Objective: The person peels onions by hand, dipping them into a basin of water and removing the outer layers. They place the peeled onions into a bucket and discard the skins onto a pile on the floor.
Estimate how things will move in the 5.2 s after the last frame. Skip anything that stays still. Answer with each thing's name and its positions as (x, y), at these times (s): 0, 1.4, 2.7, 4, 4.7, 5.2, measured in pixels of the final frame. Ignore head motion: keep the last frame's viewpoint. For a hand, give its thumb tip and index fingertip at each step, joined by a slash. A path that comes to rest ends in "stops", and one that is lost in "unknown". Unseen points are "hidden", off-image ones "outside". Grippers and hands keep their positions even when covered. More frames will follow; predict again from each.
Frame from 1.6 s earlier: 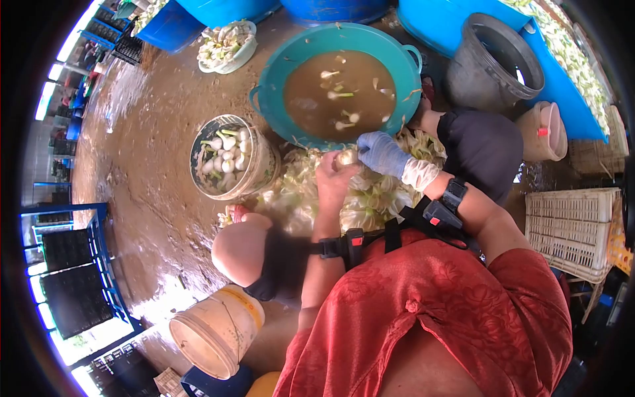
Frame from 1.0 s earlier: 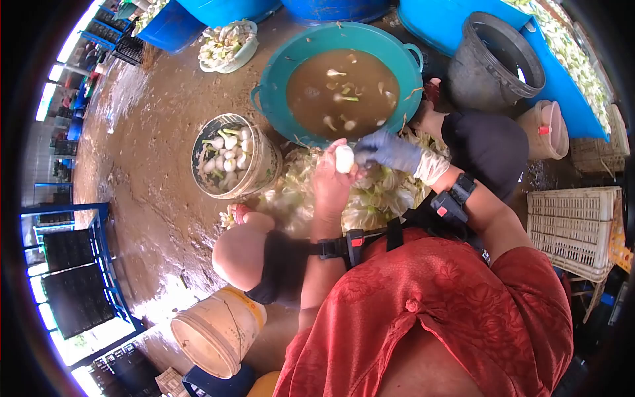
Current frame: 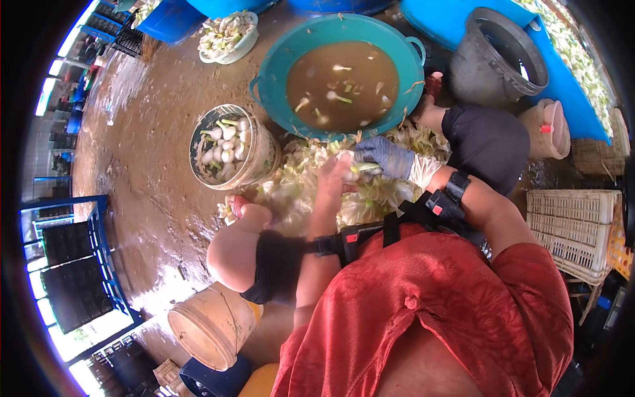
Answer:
white onion with green stem: hidden hidden (336, 140) (352, 140) (322, 168) hidden
left hand: (349, 159)/(348, 152) (293, 148)/(297, 147) (339, 146)/(331, 136) (348, 144)/(352, 136) (323, 167)/(321, 159) (315, 179)/(318, 173)
right hand: (364, 173)/(355, 159) (334, 95)/(328, 87) (351, 131)/(348, 129) (366, 145)/(359, 133) (336, 172)/(341, 171) (332, 176)/(336, 175)

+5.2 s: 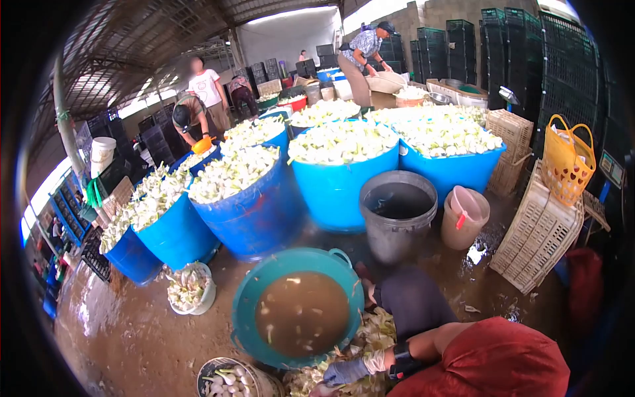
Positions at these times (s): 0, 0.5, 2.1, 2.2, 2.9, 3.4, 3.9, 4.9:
white onion with green stem: hidden hidden hidden hidden hidden hidden (308, 357) (330, 368)
left hand: (322, 392)/(321, 387) (321, 384)/(317, 376) (316, 366)/(318, 357) (313, 368)/(317, 358) (285, 379)/(290, 376) (288, 387)/(289, 386) (298, 380)/(301, 380) (339, 369)/(325, 362)
right hand: (332, 385)/(335, 383) (335, 369)/(337, 366) (344, 335)/(338, 336) (348, 332)/(341, 335) (296, 336)/(295, 329) (282, 341)/(282, 340) (317, 363)/(316, 362) (340, 362)/(341, 360)

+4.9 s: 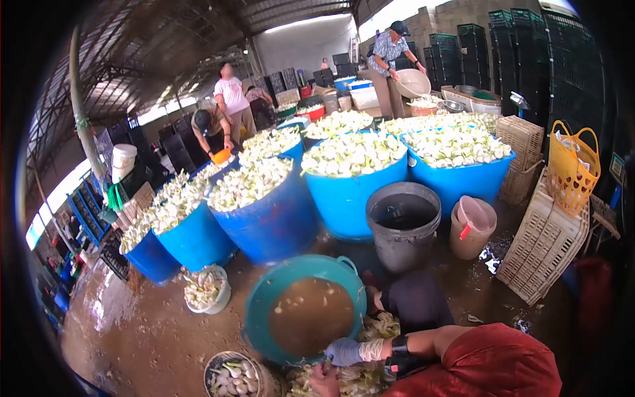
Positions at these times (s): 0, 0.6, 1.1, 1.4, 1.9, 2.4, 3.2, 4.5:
white onion with green stem: (325, 365) (313, 367) (322, 368) (329, 369) (325, 373) (332, 379) hidden hidden
white onion with green stem: hidden (275, 311) (275, 311) (275, 311) (275, 311) (275, 311) (275, 311) (321, 363)
left hand: (335, 367)/(322, 360) (310, 370)/(306, 362) (323, 366)/(319, 361) (332, 368)/(323, 361) (319, 370)/(324, 366) (329, 373)/(331, 365) (285, 378)/(287, 377) (321, 370)/(310, 364)
right hand: (334, 360)/(336, 358) (351, 344)/(353, 340) (332, 366)/(328, 363) (339, 367)/(335, 365) (341, 367)/(330, 361) (337, 339)/(334, 340) (276, 316)/(263, 305) (323, 361)/(323, 358)

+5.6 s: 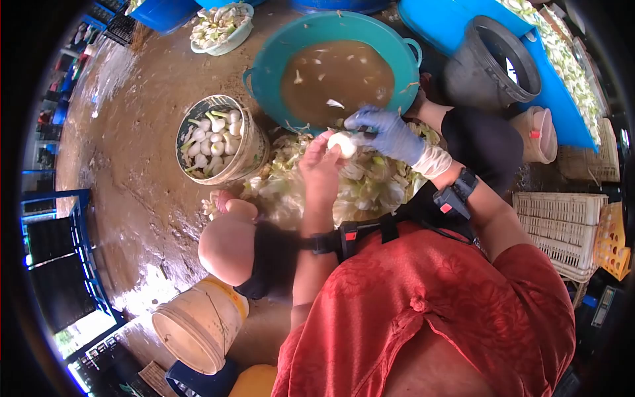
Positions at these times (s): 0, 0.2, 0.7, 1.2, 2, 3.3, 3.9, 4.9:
white onion with green stem: (342, 145) (342, 149) (339, 142) (341, 151) (293, 146) hidden hidden hidden
white onion with green stem: (298, 78) (298, 78) (298, 78) (298, 78) (298, 78) (307, 112) (358, 144) (335, 158)
left hand: (334, 146)/(331, 133) (339, 150)/(333, 137) (328, 146)/(331, 131) (346, 154)/(339, 136) (278, 141)/(295, 126) (322, 137)/(311, 127) (342, 149)/(338, 137) (339, 168)/(332, 158)
right hand: (358, 133)/(354, 127) (354, 139)/(352, 134) (356, 136)/(353, 131) (356, 145)/(354, 140) (391, 134)/(386, 130) (328, 119)/(328, 134) (356, 134)/(354, 132) (348, 168)/(348, 164)

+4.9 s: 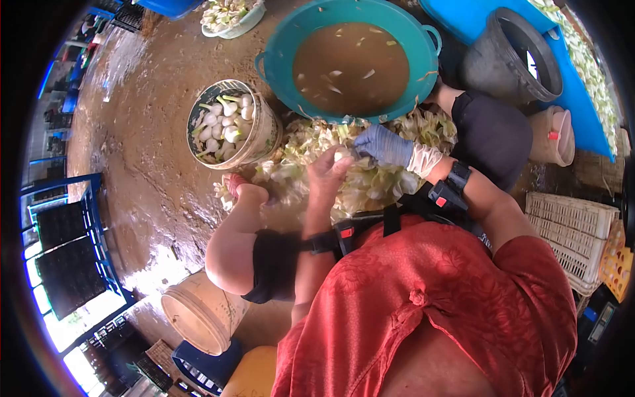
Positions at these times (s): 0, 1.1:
white onion with green stem: (343, 156) (278, 142)
left hand: (350, 158)/(344, 148) (268, 144)/(288, 134)
right hand: (360, 159)/(360, 154) (383, 148)/(382, 145)

